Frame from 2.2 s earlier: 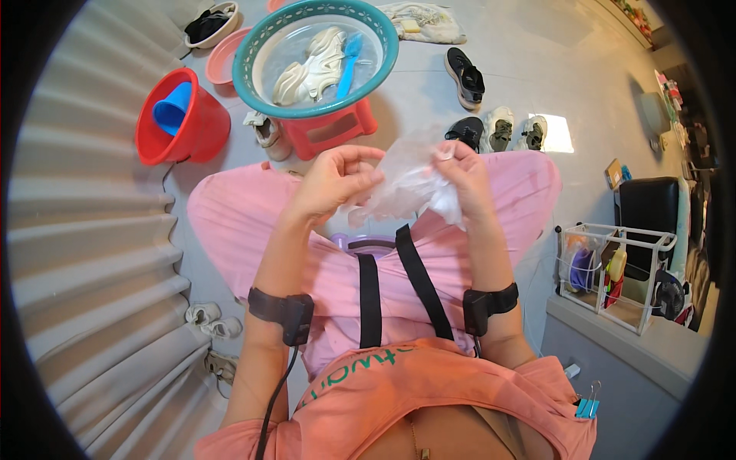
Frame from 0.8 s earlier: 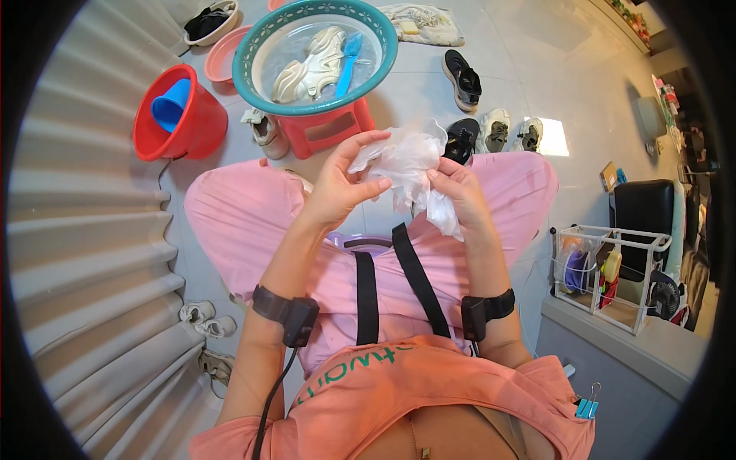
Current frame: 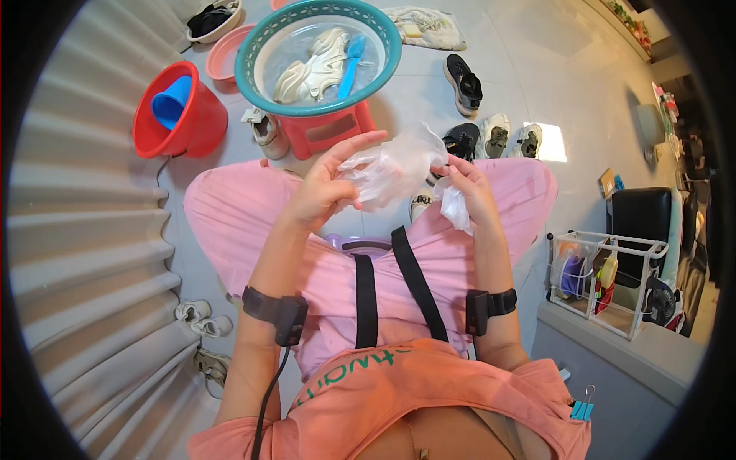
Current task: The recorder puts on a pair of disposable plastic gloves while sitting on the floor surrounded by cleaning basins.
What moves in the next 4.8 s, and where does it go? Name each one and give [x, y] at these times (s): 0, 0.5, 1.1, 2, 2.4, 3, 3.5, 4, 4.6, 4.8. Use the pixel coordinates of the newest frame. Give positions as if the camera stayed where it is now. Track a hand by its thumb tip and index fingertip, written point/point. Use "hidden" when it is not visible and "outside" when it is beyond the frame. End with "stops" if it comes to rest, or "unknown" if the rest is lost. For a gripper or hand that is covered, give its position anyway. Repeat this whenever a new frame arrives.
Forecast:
clear disposable glove: [394, 168] [376, 205] [408, 174] [387, 165] [378, 163] [377, 159] [360, 141] [364, 128] [382, 143] [393, 153]
clear disposable glove: [454, 207] [450, 235] [455, 207] [410, 192] [397, 197] [377, 205] [371, 203] [382, 201] [421, 205] [433, 192]
left hand: [358, 198]/[378, 135] [353, 161]/[373, 138] [358, 145]/[362, 130] [385, 170]/[388, 174] [377, 157]/[386, 157] [351, 153]/[381, 152] [344, 137]/[362, 117] [361, 120]/[372, 112] [392, 190]/[396, 160] [383, 207]/[396, 183]
right hand: [447, 165]/[437, 158] [423, 209]/[409, 196] [444, 165]/[439, 165] [388, 184]/[394, 182] [373, 196]/[382, 192] [364, 203]/[370, 193] [354, 202]/[364, 194] [362, 194]/[373, 191] [419, 167]/[407, 158] [431, 141]/[426, 138]

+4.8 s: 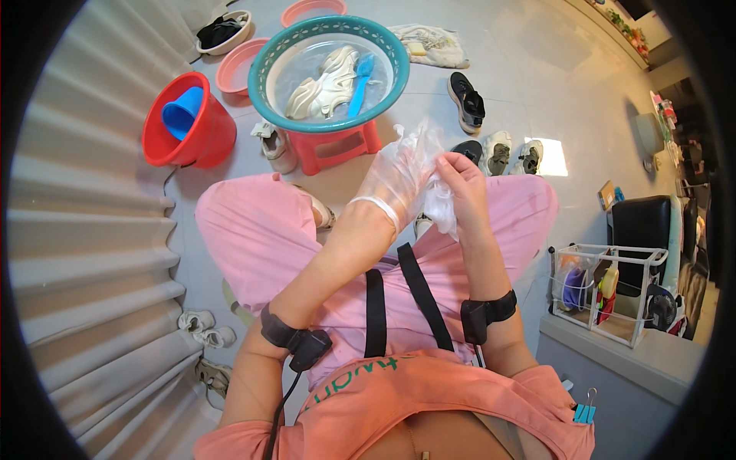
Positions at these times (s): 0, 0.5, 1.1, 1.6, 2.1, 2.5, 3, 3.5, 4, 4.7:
clear disposable glove: [403, 170] [411, 178] [414, 186] [379, 167] [382, 166] [390, 159] [390, 143] [368, 125] [375, 131] [372, 150]
clear disposable glove: [440, 207] [457, 210] [457, 223] [434, 226] [408, 239] [402, 225] [404, 228] [409, 218] [424, 197] [396, 229]
left hand: [392, 221]/[405, 199] [402, 226]/[418, 198] [411, 230]/[438, 192] [364, 153]/[380, 121] [367, 160]/[382, 119] [388, 157]/[396, 126] [398, 145]/[383, 118] [334, 109]/[371, 79] unknown
right hand: [439, 158]/[434, 155] [471, 153]/[472, 156] [471, 166]/[473, 166] [406, 219]/[422, 211] [379, 230]/[390, 227] [384, 217]/[388, 203] [387, 210]/[389, 196] [399, 189]/[404, 172] [403, 179]/[411, 163] [393, 210]/[399, 204]

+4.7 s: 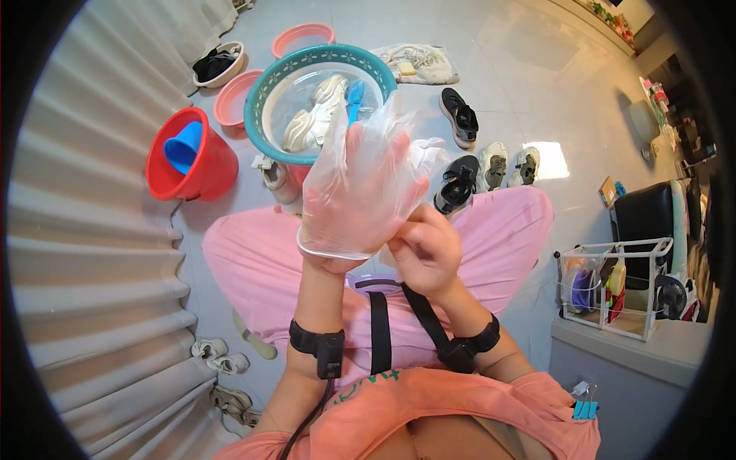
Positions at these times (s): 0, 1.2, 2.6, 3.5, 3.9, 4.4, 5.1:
clear disposable glove: [359, 184] [373, 204] [356, 145] [376, 160] [368, 176] [374, 180] [383, 225]
clear disposable glove: [389, 255] [428, 249] [409, 188] [402, 227] [400, 241] [417, 232] [444, 219]
left hand: [393, 207]/[400, 157] [418, 203]/[426, 162] [359, 136]/[353, 100] [382, 187]/[394, 152] [380, 203]/[381, 164] [399, 207]/[399, 169] [391, 236]/[412, 209]
right hand: [385, 238]/[389, 232] [434, 195]/[435, 184] [374, 211]/[381, 210] [386, 196]/[389, 188] [379, 206]/[380, 202] [373, 221]/[377, 217] [394, 194]/[393, 187]

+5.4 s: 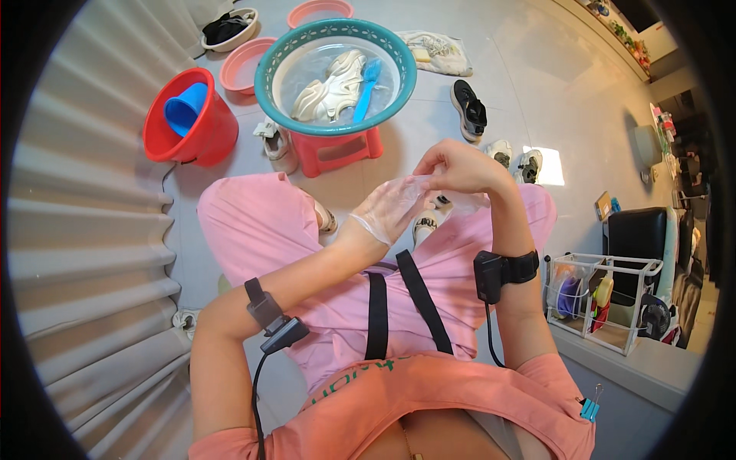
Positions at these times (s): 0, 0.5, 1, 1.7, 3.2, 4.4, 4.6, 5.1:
clear disposable glove: [393, 206] [397, 203] [396, 203] [375, 158] [383, 220] [385, 229] [387, 229] [372, 178]
clear disposable glove: [466, 201] [455, 191] [433, 186] hidden [433, 226] [429, 234] [431, 234] [419, 229]
left hand: [396, 222]/[423, 196] [402, 217]/[428, 192] [407, 218]/[427, 194] [370, 171]/[392, 153] [392, 238]/[407, 218] [392, 255]/[414, 233] [390, 257]/[417, 233] [392, 198]/[399, 159]
right hand: [422, 185]/[422, 176] [415, 157]/[416, 153] [394, 147]/[394, 143] [375, 202]/[381, 195] [398, 190]/[389, 181] [409, 185]/[409, 179] [409, 185]/[408, 180] [427, 177]/[432, 170]

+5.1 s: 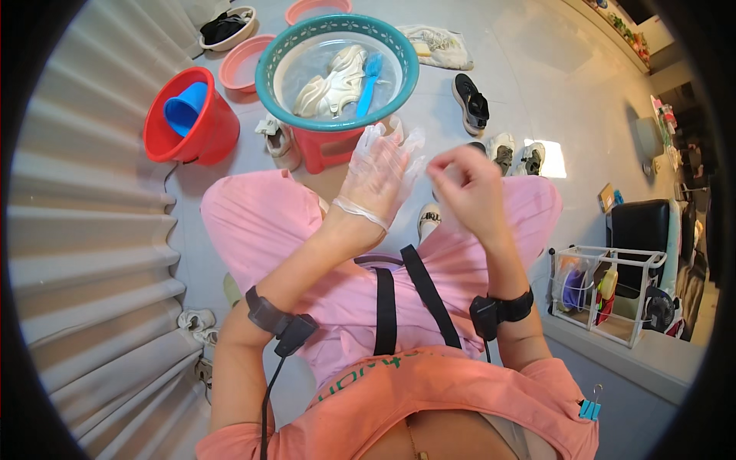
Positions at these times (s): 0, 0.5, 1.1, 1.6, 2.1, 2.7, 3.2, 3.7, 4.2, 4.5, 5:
clear disposable glove: [378, 172] [375, 158] [383, 146] [377, 131] [380, 129] [365, 134] [356, 133] [363, 128] [371, 122] [374, 117] [356, 124]
clear disposable glove: [427, 223] [414, 218] [410, 225] hidden hidden [400, 158] [397, 157] [418, 143] [405, 139] [383, 141] [402, 210]
left hand: [399, 192]/[406, 153] [395, 179]/[401, 135] [403, 168]/[401, 119] [393, 109]/[398, 109] [369, 102]/[396, 93] [332, 106]/[373, 99] [369, 103]/[379, 88] [374, 100]/[376, 90] [363, 81]/[403, 93] [342, 82]/[402, 82] [303, 95]/[360, 58]
right hand: [434, 171]/[439, 164] [397, 216]/[401, 206] [402, 189]/[403, 184] [381, 175]/[380, 170] [393, 159]/[402, 153] [373, 180]/[388, 181] [372, 178]/[386, 177] [382, 169]/[388, 170] [371, 169]/[373, 169] [348, 174]/[354, 173] [382, 162]/[381, 147]

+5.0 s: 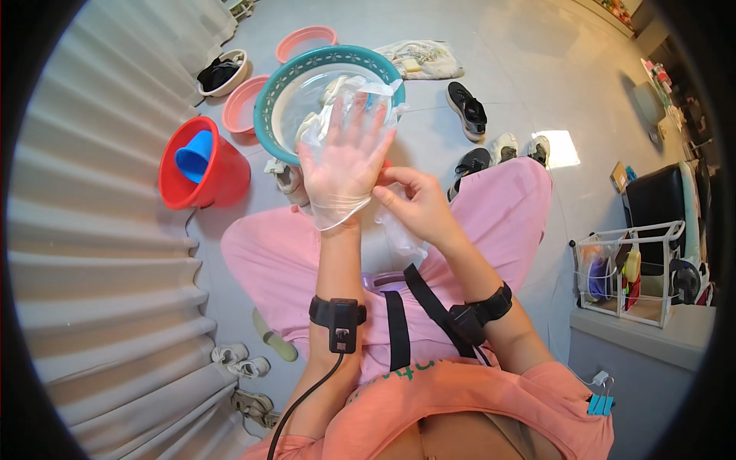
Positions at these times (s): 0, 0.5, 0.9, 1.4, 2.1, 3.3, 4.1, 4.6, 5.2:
clear disposable glove: [347, 159] [350, 160] [343, 158] [340, 157] [333, 154] [354, 179] [370, 188] [372, 196] [359, 190]
clear disposable glove: [401, 233] [393, 245] [388, 242] [385, 242] [380, 245] [392, 226] [397, 235] [423, 214] [404, 233]
left hand: [295, 139]/[339, 95] [312, 140]/[338, 101] [306, 144]/[329, 101] [303, 144]/[322, 104] [288, 134]/[314, 93] [359, 145]/[369, 115] [383, 145]/[403, 131] [404, 169]/[391, 137] [378, 158]/[367, 139]
right hand: [375, 191]/[373, 177] [383, 190]/[387, 175] [374, 181]/[378, 171] [382, 184]/[383, 178] [371, 212]/[370, 208] [373, 188]/[374, 180] [391, 184]/[390, 183] [405, 157]/[403, 161] [380, 200]/[381, 192]

